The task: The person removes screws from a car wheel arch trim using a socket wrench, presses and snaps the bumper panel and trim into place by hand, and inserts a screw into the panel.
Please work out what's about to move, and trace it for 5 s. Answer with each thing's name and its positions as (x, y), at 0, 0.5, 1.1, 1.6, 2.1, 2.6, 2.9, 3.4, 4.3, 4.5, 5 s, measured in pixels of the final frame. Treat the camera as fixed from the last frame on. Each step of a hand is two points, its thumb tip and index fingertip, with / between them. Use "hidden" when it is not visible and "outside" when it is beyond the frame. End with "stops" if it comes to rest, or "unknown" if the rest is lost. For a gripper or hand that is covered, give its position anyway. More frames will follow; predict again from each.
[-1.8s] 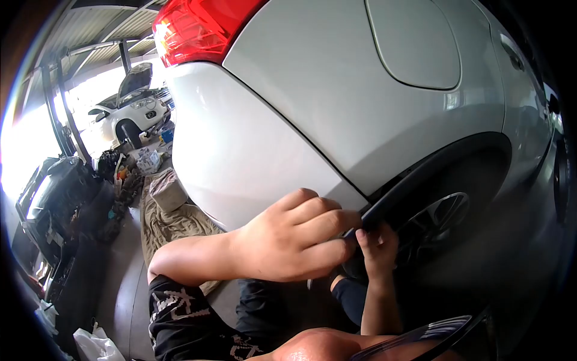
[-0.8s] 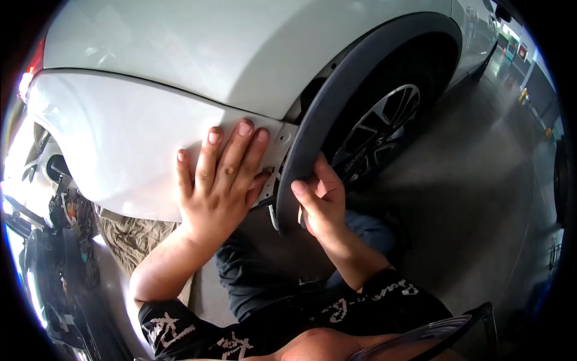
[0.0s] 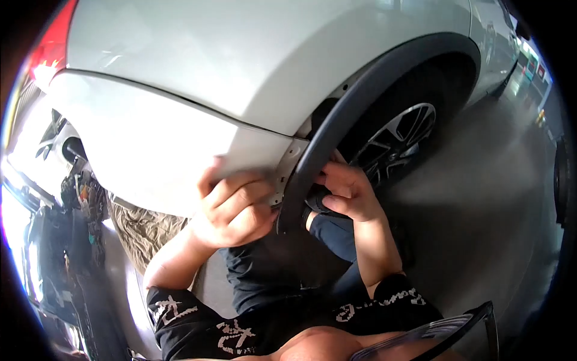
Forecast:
black wheel arch trim: (353, 105) (357, 99) (364, 95) (354, 108) (356, 105) (349, 100) stops
white rear bumper panel: (162, 144) (162, 144) (162, 144) (162, 144) (162, 144) (162, 144) (81, 157) (160, 182) (174, 208) (100, 139) (198, 171)
left hand: (270, 207)/(264, 207) (289, 194)/(277, 197) (94, 288)/(82, 288) (264, 13)/outside (265, 18)/outside (251, 16)/outside (229, 9)/outside unknown
right hand: (325, 200)/(316, 162) (333, 197)/(315, 160) (338, 194)/(319, 161) (339, 198)/(323, 161) (342, 193)/(317, 163) (305, 290)/(320, 282) (227, 160)/(260, 170) (223, 163)/(260, 166) (210, 179)/(252, 175) (207, 194)/(231, 186) (233, 202)/(234, 202)

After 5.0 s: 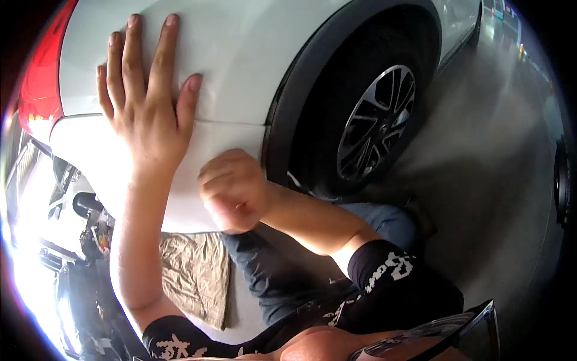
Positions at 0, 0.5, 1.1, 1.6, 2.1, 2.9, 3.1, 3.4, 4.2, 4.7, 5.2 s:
black wheel arch trim: (305, 72) (305, 72) (305, 72) (305, 72) (305, 72) (305, 72) (305, 72) (290, 106) (301, 130) (261, 154) (261, 154)
white rear bumper panel: (185, 185) (118, 165) (165, 175) stops
left hand: (197, 71)/(180, 22) (189, 177)/(189, 141) (239, 167)/(186, 131) (247, 161)/(201, 110) (166, 147)/(123, 102) (277, 177)/(253, 136) (276, 178)/(259, 136) (295, 218)/(284, 176) (297, 237)/(304, 223) (293, 222)/(301, 210) (331, 248)/(334, 245)
right hand: (213, 202)/(215, 203) (207, 218)/(214, 216) (297, 263)/(298, 268) (304, 248)/(300, 253) (298, 277)/(293, 277) (309, 277)/(307, 280) (302, 248)/(300, 253) (307, 183)/(295, 151) (286, 133)/(288, 137) (300, 172)/(298, 171) (439, 237)/(438, 237)

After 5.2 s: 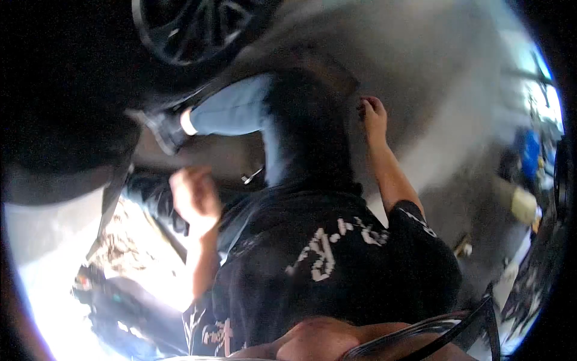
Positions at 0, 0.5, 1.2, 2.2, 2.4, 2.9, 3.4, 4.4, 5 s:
black wheel arch trim: (59, 162) (59, 162) (59, 162) (59, 162) (59, 162) (59, 162) (59, 162) (59, 162) (48, 98)
small dark screw: hidden hidden hidden hidden hidden hidden hidden (179, 183) (145, 120)
shallow rectangular parts tray: (332, 77) (309, 63) (342, 65) stops
left hand: (203, 177)/(205, 171) (265, 169)/(271, 163) (275, 171)/(279, 166) (274, 171)/(276, 166) (275, 169)/(278, 164) (278, 173)/(281, 163) (256, 159)/(261, 152) (182, 186)/(175, 186) (90, 216)/(46, 218)
right hand: (364, 99)/(362, 98) (336, 81)/(335, 75) (380, 63)/(384, 55) (327, 53)/(325, 45) (325, 50)/(324, 41) (315, 46)/(317, 39) (314, 41)/(315, 39) (181, 184)/(173, 180) (152, 124)/(146, 114)

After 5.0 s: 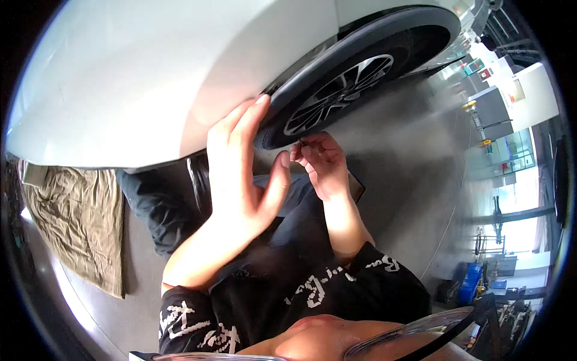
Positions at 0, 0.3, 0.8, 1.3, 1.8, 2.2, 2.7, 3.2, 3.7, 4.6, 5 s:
black wheel arch trim: (320, 68) (358, 56) (347, 50) (350, 50) (362, 55) (368, 59) (366, 56) (367, 58) (369, 50) (369, 55) (370, 55)
small dark screw: (300, 143) (301, 124) (302, 77) (303, 58) (305, 56) (311, 56) (305, 56) (308, 57) (321, 51) (314, 54) (311, 55)
left hand: (270, 152)/(263, 98) (304, 157)/(300, 118) (342, 170)/(314, 111) (343, 171)/(310, 107) (350, 187)/(316, 127) (354, 198)/(326, 132) (351, 200)/(320, 124) (358, 205)/(322, 125) (359, 207)/(327, 128) (356, 212)/(323, 129) (355, 212)/(322, 129)
right hand: (305, 149)/(304, 141) (310, 124)/(307, 109) (304, 83)/(315, 68) (297, 70)/(313, 55) (294, 68)/(321, 56) (295, 62)/(322, 60) (300, 59)/(303, 61) (304, 62)/(313, 58) (316, 55)/(319, 50) (311, 55)/(322, 52) (308, 59)/(317, 56)

